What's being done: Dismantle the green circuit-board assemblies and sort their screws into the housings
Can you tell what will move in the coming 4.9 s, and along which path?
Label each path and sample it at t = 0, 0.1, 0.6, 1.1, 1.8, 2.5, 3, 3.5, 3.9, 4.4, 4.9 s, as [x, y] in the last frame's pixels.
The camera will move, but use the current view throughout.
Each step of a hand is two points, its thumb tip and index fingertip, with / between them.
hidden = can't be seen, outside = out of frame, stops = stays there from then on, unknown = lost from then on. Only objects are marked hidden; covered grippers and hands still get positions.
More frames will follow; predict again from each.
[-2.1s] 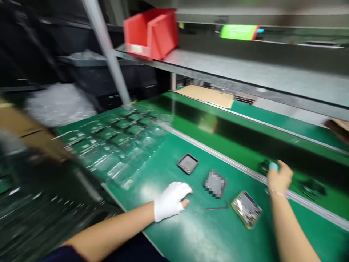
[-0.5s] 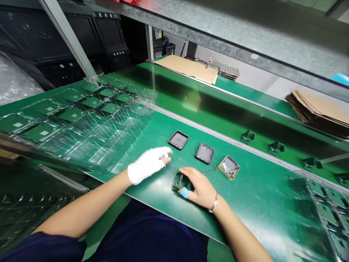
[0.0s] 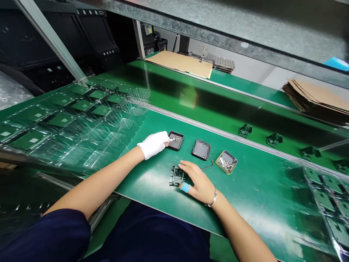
green circuit-board assembly: [177, 176] [177, 177] [180, 175] [188, 174] [180, 174] [179, 179] [179, 179] [181, 177] stops
left hand: [168, 143]/[166, 145] [167, 145]/[165, 148] [173, 141]/[172, 143] [188, 174]/[184, 179] [183, 185]/[180, 161] [182, 184]/[183, 170] [181, 180]/[185, 168] [182, 175]/[184, 170] [183, 177]/[183, 164] [183, 174]/[182, 162] [183, 176]/[182, 161]
right hand: [180, 187]/[178, 166] [179, 188]/[177, 167] [182, 184]/[178, 167] [190, 176]/[188, 173] [194, 171]/[194, 172] [187, 176]/[185, 177] [187, 175]/[185, 175] [187, 176]/[184, 177] [206, 155]/[203, 153] [205, 148]/[201, 149] [205, 149]/[202, 150]

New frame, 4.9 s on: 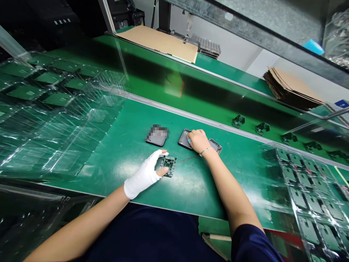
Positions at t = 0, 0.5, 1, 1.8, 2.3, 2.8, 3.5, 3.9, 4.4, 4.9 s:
green circuit-board assembly: [168, 166] [165, 167] [166, 169] [162, 173] [164, 179] [163, 167] [163, 168] [163, 168] [164, 164] [166, 167]
black hex key: [188, 159] [188, 159] [188, 159] [188, 159] [188, 159] [182, 159] [173, 161] [173, 163] [191, 157] [191, 157]
left hand: [168, 167]/[167, 153] [167, 169]/[168, 157] [166, 170]/[168, 159] [165, 172]/[167, 163] [164, 165]/[164, 166] [160, 175]/[160, 159] [161, 176]/[160, 160] [161, 177]/[160, 160] [162, 181]/[159, 153] [165, 173]/[166, 156]
right hand: [191, 138]/[188, 140] [172, 164]/[172, 166] [175, 166]/[170, 166] [171, 166]/[168, 165] [175, 169]/[170, 169] [186, 161]/[183, 161] [180, 169]/[175, 168] [180, 172]/[174, 172] [170, 170]/[172, 169] [216, 150]/[213, 148]

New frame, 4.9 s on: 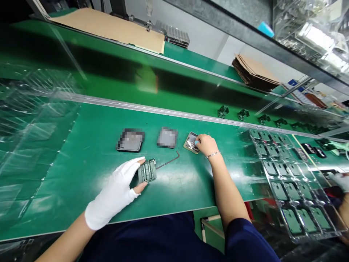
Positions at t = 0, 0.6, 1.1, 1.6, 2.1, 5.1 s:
green circuit-board assembly: [147, 172] [148, 169] [148, 169] [148, 171] [146, 172] [207, 108]
left hand: [147, 178]/[145, 160] [148, 175]/[149, 177] [146, 177]/[141, 186] [146, 164]/[152, 160] [146, 164]/[151, 160] [124, 183]/[139, 177]
right hand: [198, 141]/[195, 141] [168, 158]/[167, 161] [153, 178]/[151, 181] [151, 163]/[150, 165] [152, 164]/[150, 165] [138, 201]/[126, 171]

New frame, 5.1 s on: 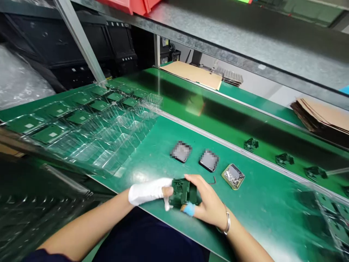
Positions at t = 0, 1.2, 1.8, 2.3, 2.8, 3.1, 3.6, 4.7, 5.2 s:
green circuit-board assembly: [184, 194] [185, 191] [185, 191] [186, 189] [186, 189] [186, 189] [183, 189] [184, 189] [188, 187]
left hand: [177, 186]/[181, 186] [175, 147]/[174, 148] [174, 146]/[174, 148] [197, 177]/[191, 185] [193, 203]/[182, 209] [189, 200]/[181, 209] [185, 192]/[190, 177] [185, 186]/[191, 182] [189, 190]/[191, 178]
right hand: [180, 207]/[181, 177] [189, 197]/[189, 176] [191, 194]/[189, 176] [202, 192]/[200, 182] [199, 217]/[189, 211] [196, 211]/[188, 210] [192, 189]/[190, 190] [191, 189]/[190, 190] [196, 185]/[192, 182]

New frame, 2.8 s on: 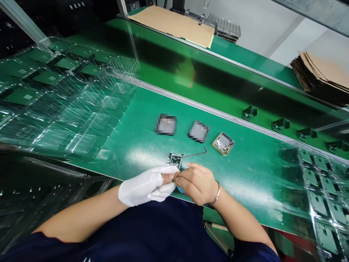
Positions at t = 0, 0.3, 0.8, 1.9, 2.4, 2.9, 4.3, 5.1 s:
left hand: [178, 174]/[169, 181] [175, 172]/[169, 180] [175, 165]/[178, 150] [174, 159]/[180, 154] [179, 162]/[180, 151] [175, 157]/[174, 142] [174, 174]/[165, 180] [177, 164]/[179, 153]
right hand: [184, 186]/[175, 182] [182, 181]/[175, 180] [180, 161]/[179, 163] [180, 161]/[178, 162] [185, 157]/[181, 155] [206, 128]/[204, 130] [176, 181]/[175, 182] [186, 159]/[182, 159]

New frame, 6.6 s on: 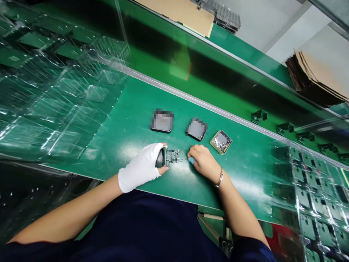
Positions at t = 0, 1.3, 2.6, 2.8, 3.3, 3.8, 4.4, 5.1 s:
green circuit-board assembly: [171, 156] [174, 157] [176, 161] stops
black hex key: [188, 157] [202, 150] stops
left hand: [166, 164]/[168, 146] [169, 166]/[170, 148] [169, 169]/[174, 148] [167, 162]/[173, 144] [187, 159]/[186, 158] [176, 158]/[169, 164] [175, 153]/[179, 151] [174, 149]/[175, 140]
right hand: [194, 157]/[188, 158] [185, 155]/[184, 154] [225, 144]/[220, 143] [229, 141]/[224, 139] [205, 155]/[203, 157] [182, 162]/[178, 162] [181, 155]/[179, 156] [185, 151]/[184, 146]

